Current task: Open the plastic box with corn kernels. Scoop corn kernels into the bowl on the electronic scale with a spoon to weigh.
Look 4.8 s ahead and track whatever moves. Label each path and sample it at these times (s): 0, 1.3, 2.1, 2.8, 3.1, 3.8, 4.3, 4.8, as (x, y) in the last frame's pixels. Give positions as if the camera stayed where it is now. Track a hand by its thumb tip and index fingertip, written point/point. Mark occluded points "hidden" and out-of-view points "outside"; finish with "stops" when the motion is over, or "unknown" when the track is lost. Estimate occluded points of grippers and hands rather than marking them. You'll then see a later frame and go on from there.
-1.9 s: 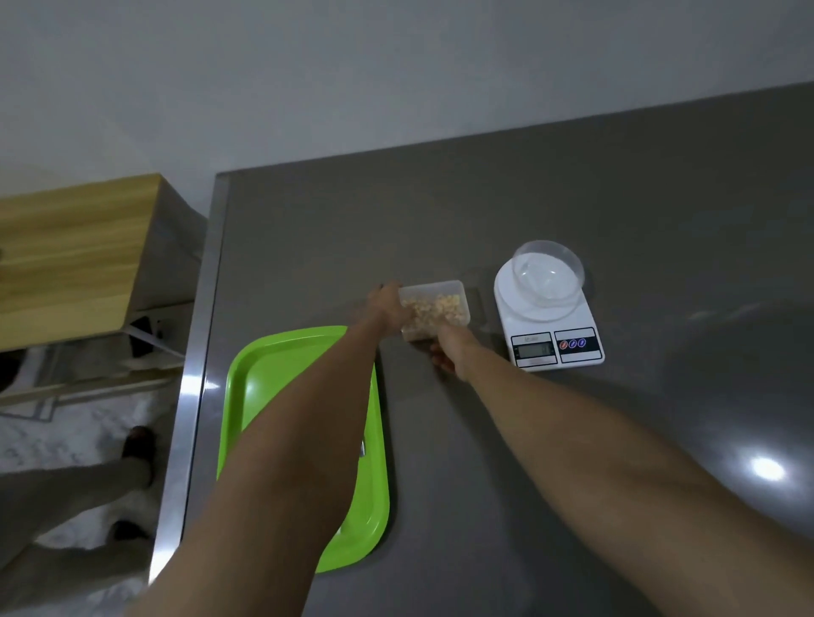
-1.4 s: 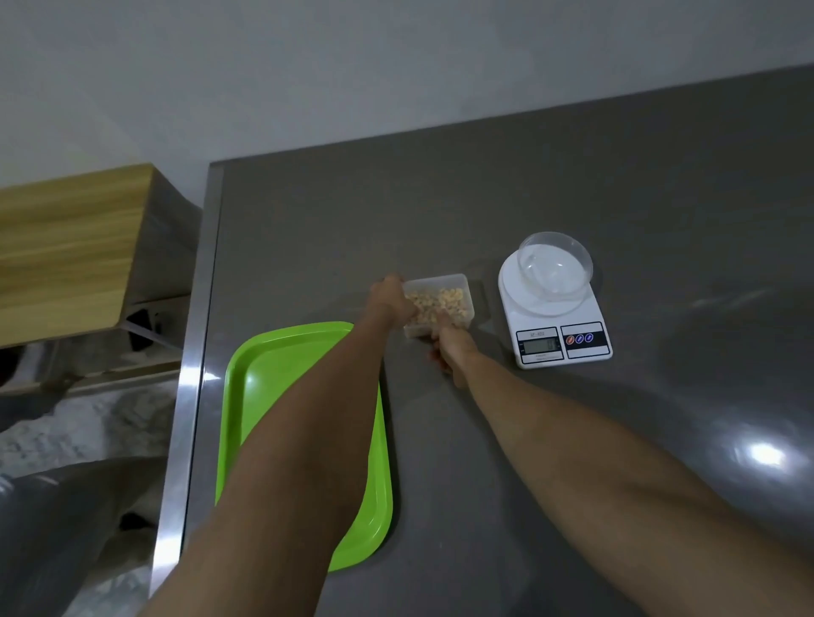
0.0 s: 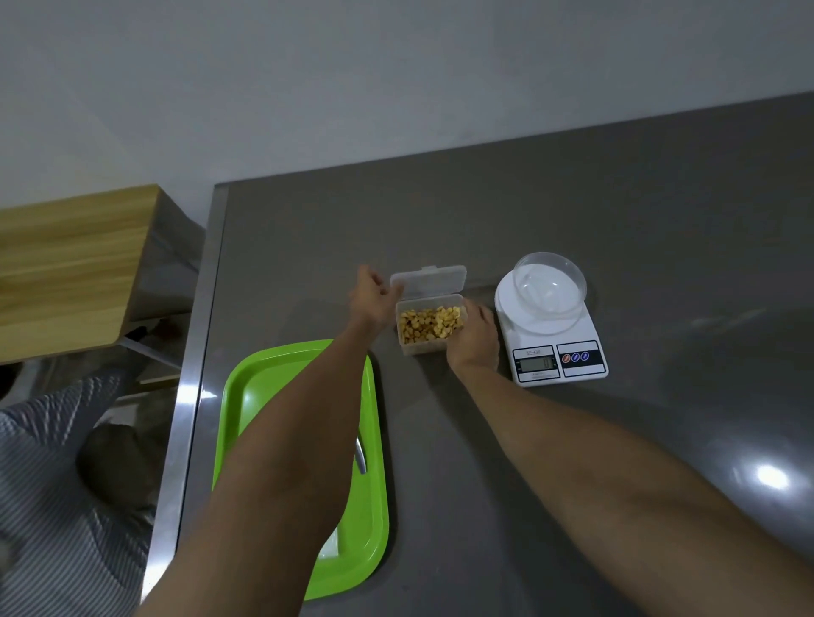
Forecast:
metal spoon: (360, 454) (360, 454) (318, 428) (460, 344) (470, 323) (469, 310) (467, 326) (473, 317)
left hand: (400, 284)/(387, 285) (310, 411)/(307, 376) (305, 423)/(308, 379) (312, 422)/(308, 376) (382, 357)/(364, 317) (422, 344)/(397, 300) stops
right hand: (460, 328)/(461, 301) (450, 332)/(466, 306) (364, 434)/(364, 426) (491, 354)/(488, 340) (487, 319)/(481, 310) (491, 293)/(478, 301) (512, 322)/(495, 320) (520, 319)/(502, 314)

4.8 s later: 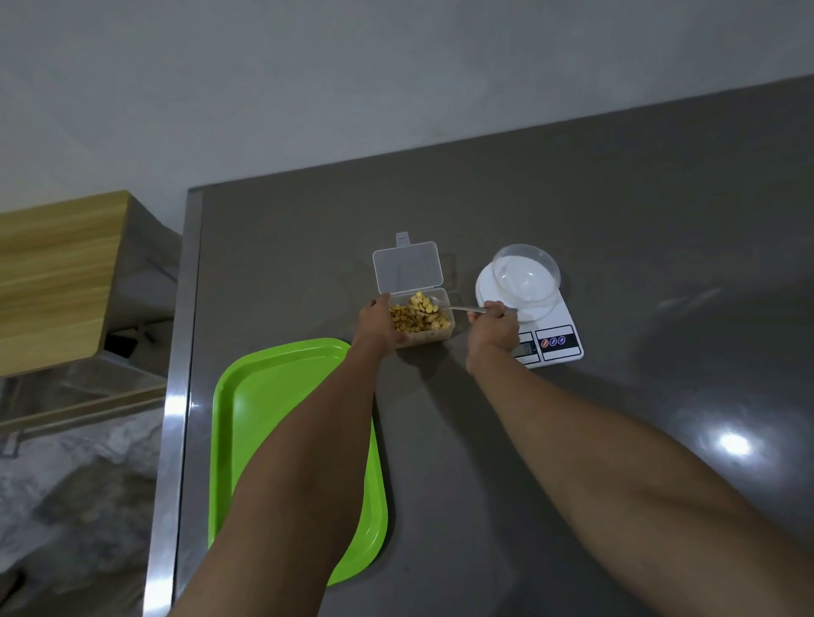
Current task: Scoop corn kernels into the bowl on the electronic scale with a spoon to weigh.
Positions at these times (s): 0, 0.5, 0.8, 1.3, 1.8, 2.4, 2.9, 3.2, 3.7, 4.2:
metal spoon: (458, 308) (550, 281) (558, 280) (465, 279) (453, 314) (455, 317) (459, 301) (494, 280) (559, 279) (470, 271)
right hand: (501, 308)/(483, 305) (599, 291)/(580, 285) (584, 280)/(570, 275) (498, 258)/(484, 262) (480, 303)/(466, 303) (493, 316)/(477, 312) (499, 305)/(484, 299) (540, 290)/(527, 280) (589, 277)/(574, 272) (512, 254)/(494, 258)

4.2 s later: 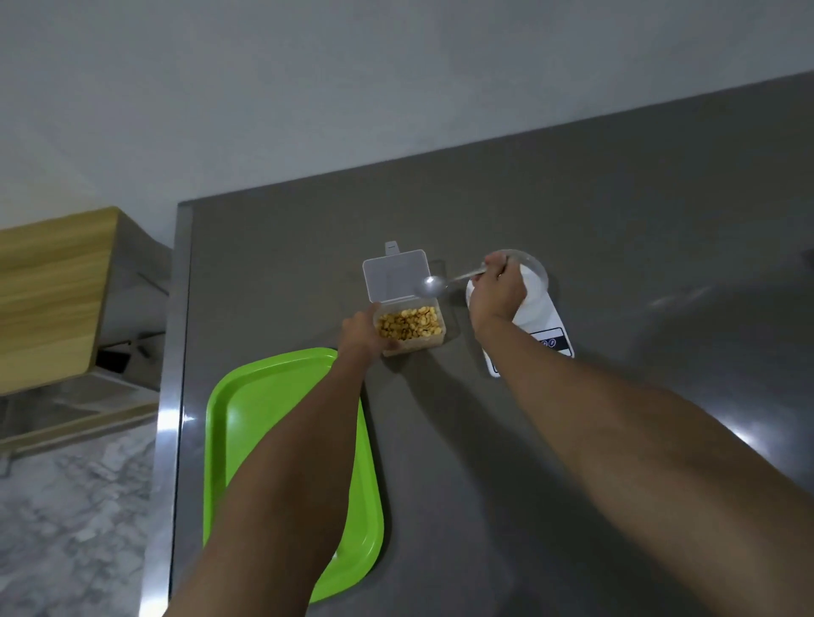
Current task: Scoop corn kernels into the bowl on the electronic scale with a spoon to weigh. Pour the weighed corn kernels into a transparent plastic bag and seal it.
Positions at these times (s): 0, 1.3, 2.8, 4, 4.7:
metal spoon: (459, 277) (444, 315) stops
transparent zip bag with red seal: hidden (298, 509) (378, 408) (451, 338) (421, 369)
left hand: (400, 344)/(381, 309) (295, 448)/(290, 423) (335, 400)/(339, 390) (415, 314)/(445, 269) (396, 303)/(398, 312)
right hand: (499, 260)/(482, 263) (322, 429)/(324, 429) (365, 361)/(361, 367) (475, 299)/(463, 301) (450, 311)/(447, 313)

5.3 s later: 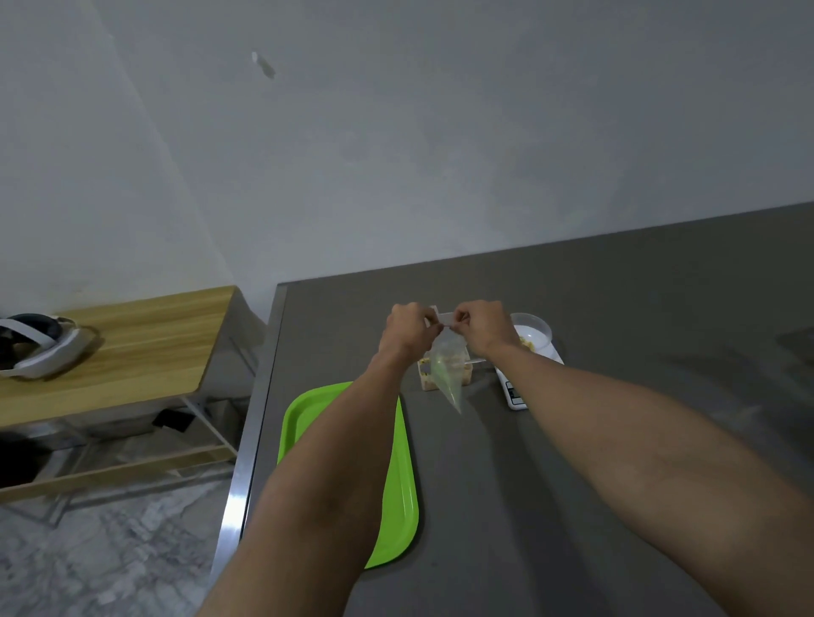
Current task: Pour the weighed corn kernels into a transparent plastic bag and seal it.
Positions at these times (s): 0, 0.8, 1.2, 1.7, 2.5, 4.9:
clear round plastic bowl: (530, 332) (530, 332) (520, 337) (527, 330) (462, 272) (523, 333)
transparent zip bag with red seal: (448, 361) (466, 361) (475, 357) (471, 357) (443, 343) (475, 341)
left hand: (438, 323)/(435, 329) (493, 353)/(475, 331) (491, 355)/(477, 328) (484, 356)/(475, 331) (458, 321)/(436, 300) (491, 328)/(473, 310)
right hand: (451, 325)/(455, 330) (507, 318)/(503, 336) (529, 331)/(548, 354) (535, 344)/(531, 343) (482, 264)/(479, 249) (535, 344)/(532, 346)

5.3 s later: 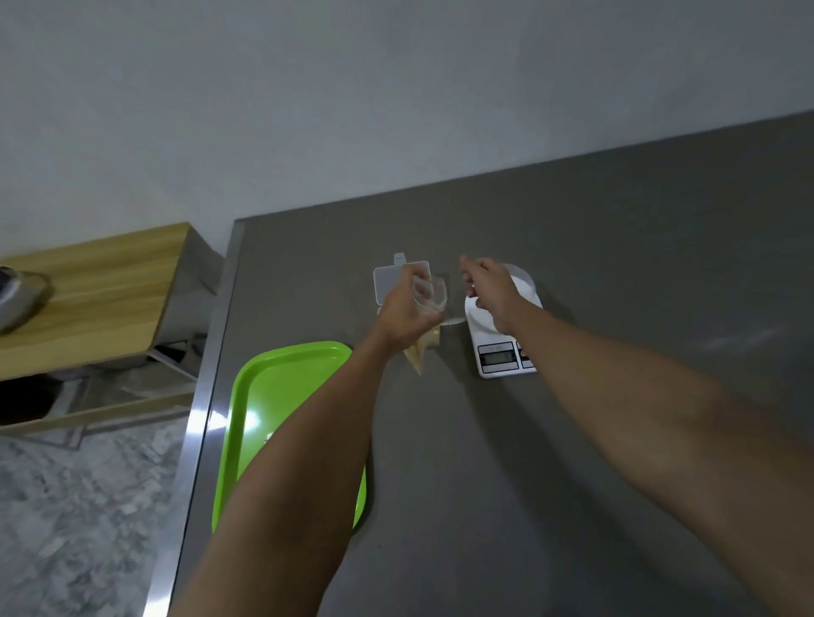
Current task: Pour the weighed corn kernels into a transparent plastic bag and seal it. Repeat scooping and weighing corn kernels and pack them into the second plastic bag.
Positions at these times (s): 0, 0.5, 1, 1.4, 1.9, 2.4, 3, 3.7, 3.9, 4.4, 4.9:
transparent zip bag with red seal: (424, 324) (409, 327) (401, 303) (405, 285) (399, 302) (399, 292) (426, 350) (469, 489) (466, 490) stops
left hand: (446, 313)/(430, 282) (410, 320)/(411, 292) (381, 270)/(384, 261) (373, 260)/(378, 250) (397, 263)/(396, 268) (369, 271)/(369, 270) (412, 344)/(413, 336) (443, 477)/(451, 488) (434, 477)/(435, 478) (413, 420)/(405, 431) (375, 329)/(382, 320)
right hand: (463, 261)/(461, 273) (432, 283)/(431, 266) (436, 261)/(426, 260) (421, 249)/(423, 245) (405, 264)/(406, 261) (428, 255)/(424, 259) (458, 310)/(454, 316) (486, 463)/(480, 468) (487, 469)/(481, 478) (481, 434)/(487, 423) (450, 336)/(448, 338)

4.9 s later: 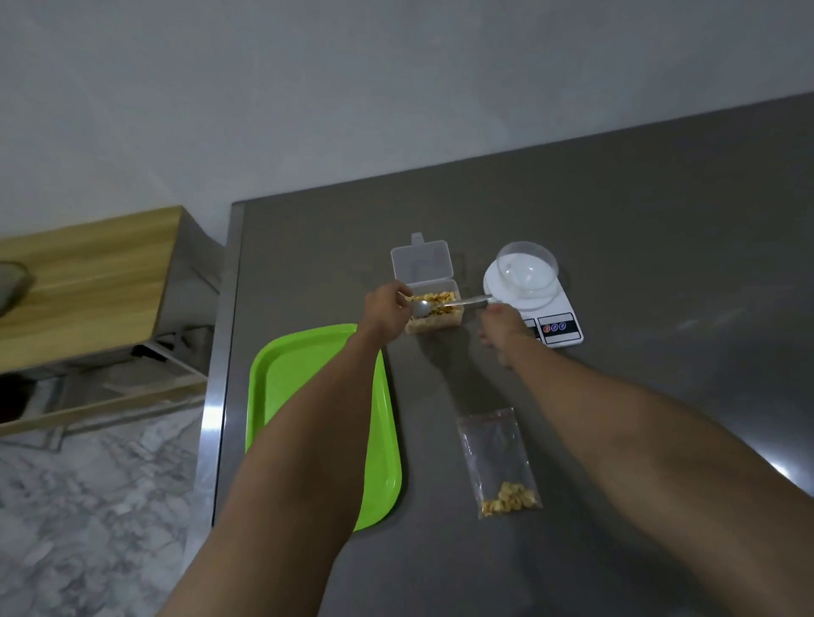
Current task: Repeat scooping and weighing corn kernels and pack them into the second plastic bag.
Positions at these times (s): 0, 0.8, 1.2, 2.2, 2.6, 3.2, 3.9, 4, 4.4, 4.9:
metal spoon: (453, 304) (449, 279) (458, 298) (492, 267) (556, 261) (474, 267) (465, 301) (466, 302) (464, 289) (538, 258)
left hand: (405, 307)/(409, 298) (422, 321)/(399, 286) (422, 319)/(400, 285) (422, 323)/(400, 289) (421, 328)/(400, 291) (421, 323)/(402, 289) stops
right hand: (480, 313)/(476, 316) (460, 268)/(453, 274) (468, 290)/(458, 295) (520, 264)/(506, 264) (576, 256)/(563, 258) (487, 251)/(480, 255) (483, 292)/(477, 298) (484, 294)/(476, 299) (484, 284)/(476, 287) (567, 257)/(555, 258)

